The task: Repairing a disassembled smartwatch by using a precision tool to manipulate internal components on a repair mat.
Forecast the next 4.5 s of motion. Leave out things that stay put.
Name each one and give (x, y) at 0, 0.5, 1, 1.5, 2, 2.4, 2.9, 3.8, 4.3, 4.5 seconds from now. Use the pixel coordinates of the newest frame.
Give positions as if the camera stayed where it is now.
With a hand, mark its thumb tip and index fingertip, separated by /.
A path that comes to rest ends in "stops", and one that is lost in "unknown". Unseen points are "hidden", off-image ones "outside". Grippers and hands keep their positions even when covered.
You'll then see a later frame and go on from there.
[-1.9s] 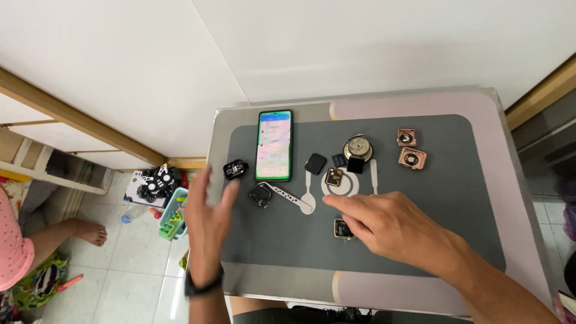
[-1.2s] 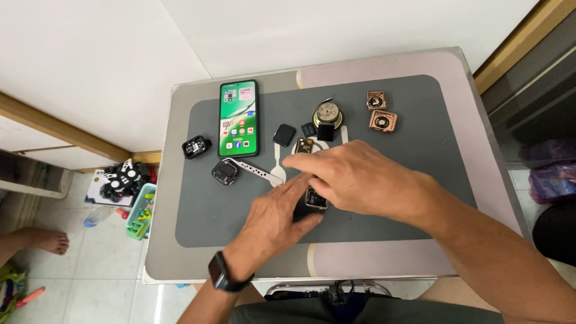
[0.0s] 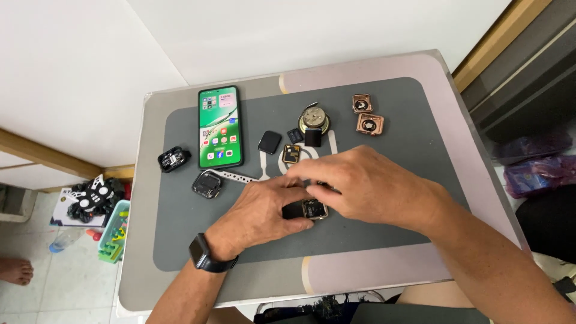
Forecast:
open smartwatch body with black flap: (311, 209) (312, 211) (308, 211) (312, 210) (310, 210) (307, 209) (307, 209) (282, 216) (312, 210) (310, 209)
small precision screwdriver: (322, 184) (323, 187) (326, 189) (329, 191) (332, 193) (332, 199) hidden hidden hidden hidden
left hand: (308, 222)/(314, 199) (319, 219)/(312, 203) (312, 219)/(312, 208) (316, 222)/(311, 199) (314, 219)/(308, 201) (312, 217)/(306, 204) (313, 217)/(309, 199) (295, 224)/(290, 192) (319, 217)/(314, 196) (317, 214)/(314, 199)
right hand: (312, 185)/(288, 178) (319, 192)/(284, 171) (306, 180)/(288, 179) (316, 184)/(289, 179) (312, 191)/(285, 174) (315, 184)/(282, 174) (303, 172)/(316, 186) (313, 197)/(271, 182) (317, 176)/(295, 175) (322, 183)/(288, 174)

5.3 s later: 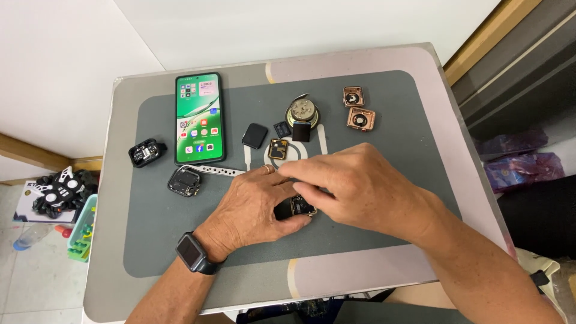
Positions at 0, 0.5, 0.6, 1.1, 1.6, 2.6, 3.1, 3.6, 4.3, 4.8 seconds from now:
left hand: (305, 215)/(303, 195) (302, 213)/(305, 195) (304, 214)/(301, 195) (300, 212)/(305, 192) (304, 212)/(300, 193) (300, 210)/(300, 195) (300, 210)/(297, 193) (300, 211)/(299, 193) (300, 210)/(298, 192) (302, 211)/(291, 195)
right hand: (299, 174)/(283, 170) (306, 183)/(269, 173) (299, 177)/(279, 173) (305, 182)/(267, 170) (296, 172)/(281, 167) (304, 189)/(273, 169) (300, 187)/(276, 167) (304, 178)/(273, 158) (300, 177)/(276, 165) (299, 178)/(277, 171)

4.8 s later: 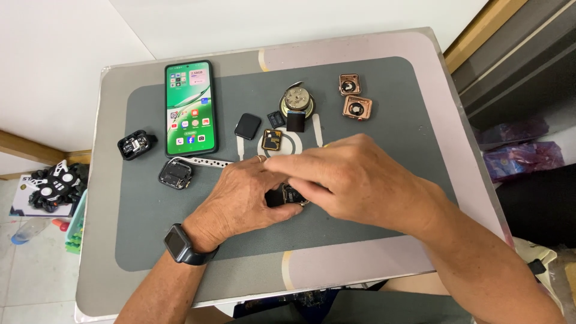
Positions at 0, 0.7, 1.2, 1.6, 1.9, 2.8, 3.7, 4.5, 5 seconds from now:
small precision screwdriver: hidden hidden (311, 177) (318, 186) (318, 185) hidden hidden (316, 182) (321, 191)
right hand: (292, 171)/(268, 164) (279, 155)/(278, 158) (301, 160)/(279, 151) (303, 157)/(275, 156) (306, 158)/(273, 153) (289, 165)/(275, 161) (287, 171)/(273, 161) (291, 163)/(274, 154) (298, 167)/(270, 163)

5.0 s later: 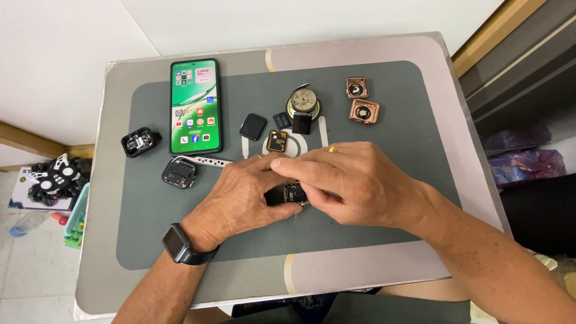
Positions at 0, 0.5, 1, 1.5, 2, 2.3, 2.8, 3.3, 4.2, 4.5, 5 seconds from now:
small precision screwdriver: (330, 193) (328, 181) (330, 185) (332, 190) (332, 181) (333, 183) (334, 187) (334, 191) (325, 179) hidden hidden
right hand: (307, 168)/(281, 163) (300, 167)/(290, 151) (301, 172)/(283, 164) (306, 168)/(280, 155) (306, 164)/(295, 145) (303, 164)/(290, 150) (302, 163)/(291, 149) (316, 167)/(280, 154) (299, 173)/(287, 150) (300, 159)/(298, 154) (316, 168)/(278, 161)

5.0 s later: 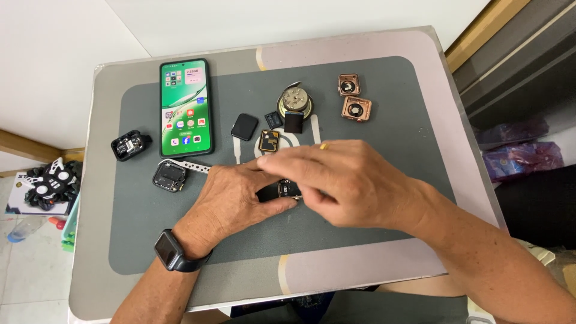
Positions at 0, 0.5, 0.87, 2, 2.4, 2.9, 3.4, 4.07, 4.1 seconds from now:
small precision screwdriver: hidden hidden hidden (321, 177) (306, 175) hidden hidden hidden hidden
right hand: (306, 168)/(266, 163) (289, 159)/(283, 150) (288, 163)/(277, 150) (291, 162)/(287, 147) (286, 180)/(274, 154) (299, 155)/(288, 152) (299, 155)/(284, 145) stops

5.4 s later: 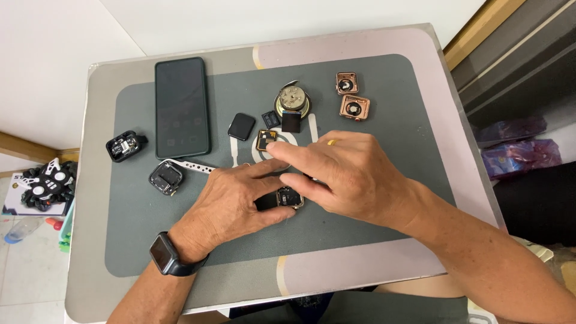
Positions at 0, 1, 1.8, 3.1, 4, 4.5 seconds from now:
right hand: (283, 166)/(278, 146) (298, 159)/(275, 151) (290, 168)/(271, 155) (306, 185)/(268, 145) (296, 169)/(280, 173) (310, 172)/(274, 166)

